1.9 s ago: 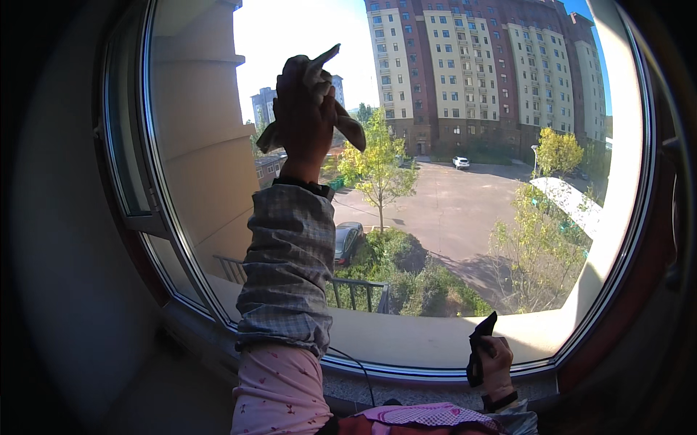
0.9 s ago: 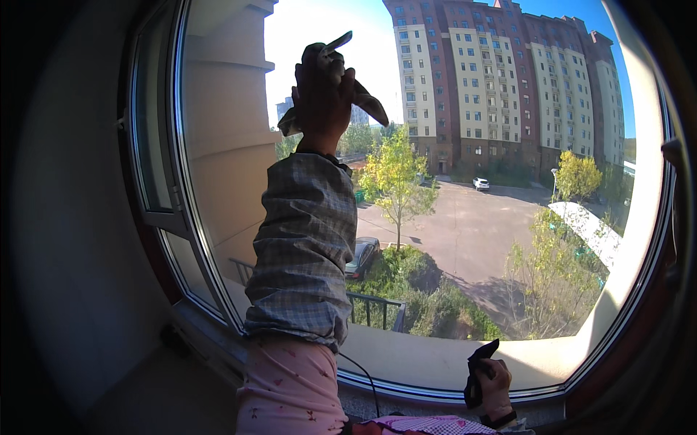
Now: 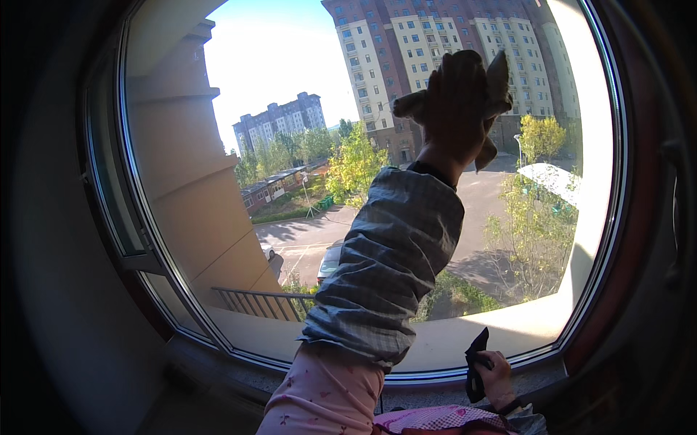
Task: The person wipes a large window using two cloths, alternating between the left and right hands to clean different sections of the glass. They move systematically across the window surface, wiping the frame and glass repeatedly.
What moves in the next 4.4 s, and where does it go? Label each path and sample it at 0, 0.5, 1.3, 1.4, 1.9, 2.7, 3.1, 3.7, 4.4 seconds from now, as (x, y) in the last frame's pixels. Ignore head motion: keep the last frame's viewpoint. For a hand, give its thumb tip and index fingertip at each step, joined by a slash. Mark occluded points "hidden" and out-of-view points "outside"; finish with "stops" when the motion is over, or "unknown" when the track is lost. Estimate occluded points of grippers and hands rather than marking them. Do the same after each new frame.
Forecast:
light beige cloth: (475, 92) (309, 130) (402, 169) (356, 152) (349, 157) (333, 163) (331, 163) (323, 166) (324, 167)
dark navy cloth: (476, 361) (477, 367) (481, 364) (488, 342) (536, 197) (412, 184) (590, 100) (563, 63) (510, 17)
left hand: (495, 111)/(485, 75) (333, 133)/(309, 109) (408, 187)/(402, 151) (376, 166)/(354, 131) (374, 175)/(349, 147) (360, 185)/(333, 150) (351, 186)/(336, 157) (349, 188)/(333, 159) (354, 189)/(321, 150)
right hand: (475, 365)/(479, 356) (476, 372)/(480, 362) (481, 366)/(486, 356) (490, 344)/(495, 331) (527, 205)/(539, 194) (436, 200)/(418, 184) (582, 99)/(585, 94) (565, 83)/(564, 66) (520, 40)/(516, 24)

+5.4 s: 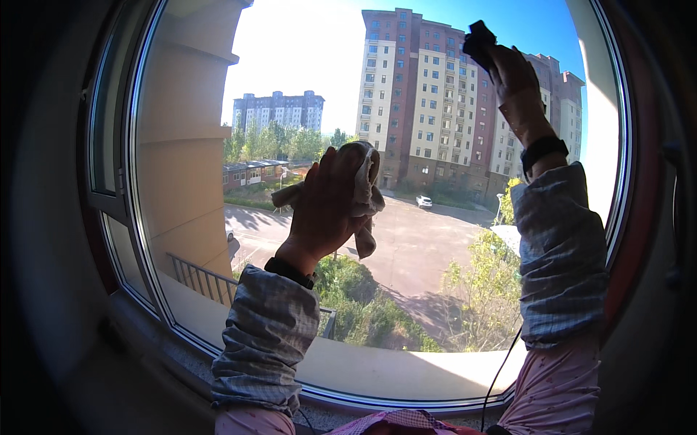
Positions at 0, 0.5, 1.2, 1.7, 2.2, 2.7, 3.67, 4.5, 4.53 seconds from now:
light beige cloth: (357, 185) (357, 188) (344, 200) (302, 198) (274, 195) (267, 201) (340, 185) (318, 202) (311, 202)
dark navy cloth: (481, 46) (552, 57) (361, 22) (610, 131) (505, 167) (598, 214) (575, 133) (376, 70) (374, 70)
left hand: (371, 212)/(357, 155) (370, 210)/(363, 164) (353, 229)/(348, 181) (320, 227)/(303, 182) (294, 220)/(277, 186) (286, 223)/(279, 205) (347, 210)/(349, 165) (321, 225)/(325, 179) (311, 224)/(315, 180)
right hand: (492, 79)/(489, 52) (549, 70)/(550, 58) (376, 51)/(368, 21) (602, 137)/(604, 134) (515, 196)/(511, 172) (590, 221)/(596, 204) (572, 150)/(575, 131) (420, 90)/(398, 56) (410, 93)/(388, 61)

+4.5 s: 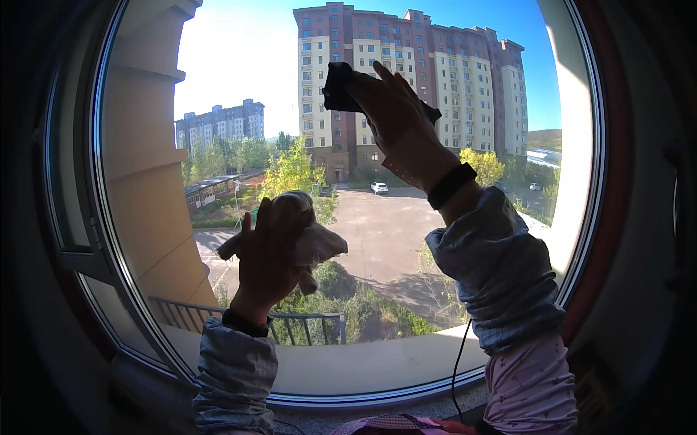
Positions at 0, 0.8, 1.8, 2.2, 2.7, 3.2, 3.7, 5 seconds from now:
light beige cloth: (303, 232) (213, 232) (203, 235) (211, 234) (222, 234) (214, 236) (210, 236) (139, 252)
dark navy cloth: (347, 89) outside (474, 24) (487, 35) (203, 61) (318, 39) (545, 143) (154, 142)
left hand: (306, 253)/(302, 210) (230, 252)/(203, 212) (222, 252)/(202, 217) (229, 254)/(204, 215) (237, 256)/(215, 214) (229, 254)/(208, 217) (229, 253)/(207, 216) (150, 265)/(136, 235)
right hand: (385, 108)/(362, 78) (378, 16)/outside (472, 32)/(469, 20) (480, 37)/(484, 31) (225, 80)/(199, 64) (335, 61)/(321, 39) (538, 148)/(544, 139) (174, 155)/(155, 137)

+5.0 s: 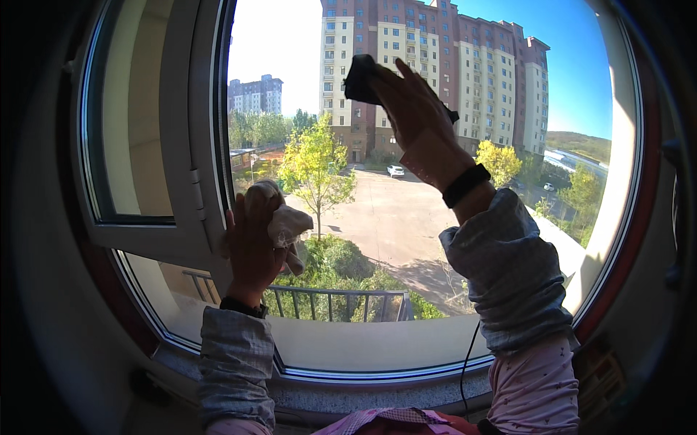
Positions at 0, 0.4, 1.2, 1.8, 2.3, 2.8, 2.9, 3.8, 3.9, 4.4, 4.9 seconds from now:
light beige cloth: (274, 220) (268, 219) (271, 220) (282, 219) (286, 220) (268, 229) (262, 233) (256, 173) (240, 225) (275, 289) (288, 345)
dark navy cloth: (368, 83) (565, 88) (298, 38) outside (232, 34) (325, 167) (422, 145) (509, 325) (509, 327) (492, 326) (490, 334)
left hand: (287, 236)/(275, 197) (280, 233)/(264, 200) (285, 238)/(267, 201) (291, 240)/(278, 203) (288, 241)/(276, 205) (282, 240)/(263, 209) (280, 242)/(254, 214) (294, 186)/(265, 172) (276, 232)/(254, 225) (305, 291)/(287, 282) (307, 337)/(295, 333)
right hand: (398, 107)/(380, 78) (558, 90)/(560, 79) (331, 61)/(309, 31) outside (260, 54)/(228, 37) (365, 178)/(340, 166) (449, 169)/(431, 150) (517, 320)/(515, 310) (514, 323)/(512, 313) (497, 322)/(494, 309) (494, 326)/(492, 315)

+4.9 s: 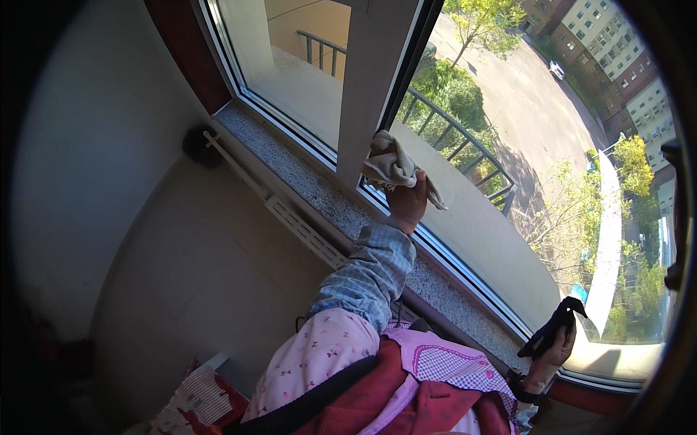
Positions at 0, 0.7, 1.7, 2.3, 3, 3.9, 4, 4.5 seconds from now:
light beige cloth: (394, 165) (381, 194) (405, 170) (570, 255) (660, 269) (607, 97) (633, 152) (517, 340)
dark navy cloth: (553, 328) (528, 353) (531, 371) (525, 368) (525, 365) (514, 369) (514, 370) (527, 381)
left hand: (424, 171)/(410, 156) (378, 186)/(375, 184) (429, 172)/(412, 159) (559, 259)/(582, 249) (645, 278)/(670, 278) (619, 138)/(610, 80) (627, 192)/(635, 155) (520, 345)/(534, 323)
right hand: (562, 328)/(570, 315) (541, 361)/(548, 350) (543, 377)/(549, 369) (539, 374)/(545, 365) (538, 370)/(542, 361) (527, 372)/(533, 364) (526, 373)/(532, 366) (541, 380)/(547, 373)

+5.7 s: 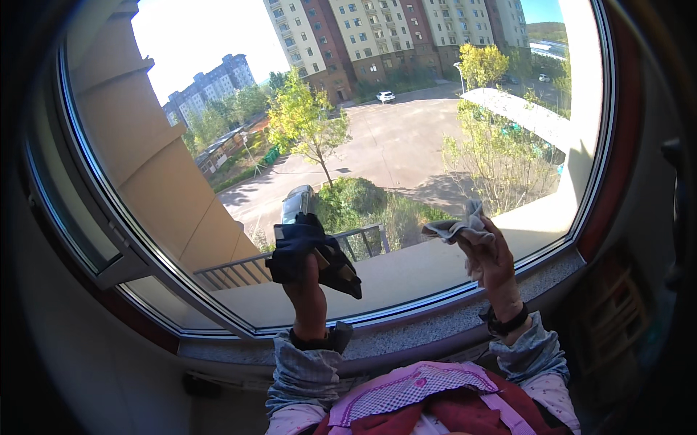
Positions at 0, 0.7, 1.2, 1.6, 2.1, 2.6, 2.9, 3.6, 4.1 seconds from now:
light beige cloth: (466, 233) (423, 144) (478, 86) (424, 88) (306, 120) (392, 99) (535, 81) (556, 121) (595, 104)
dark navy cloth: (310, 250) (269, 218) (279, 214) (283, 216) (284, 221) (287, 226) (372, 195) (367, 201) (360, 208)
left hand: (308, 257)/(304, 245) (264, 223)/(258, 203) (295, 210)/(273, 195) (310, 212)/(276, 196) (310, 217)/(269, 198) (315, 215)/(305, 211) (398, 194)/(386, 185) (397, 198)/(390, 197) (389, 207)/(378, 197)
right hand: (480, 243)/(478, 219) (413, 156)/(430, 120) (469, 91)/(475, 68) (424, 95)/(418, 67) (308, 144)/(284, 117) (402, 124)/(371, 89) (524, 90)/(527, 68) (547, 129)/(553, 112) (587, 101)/(587, 93)

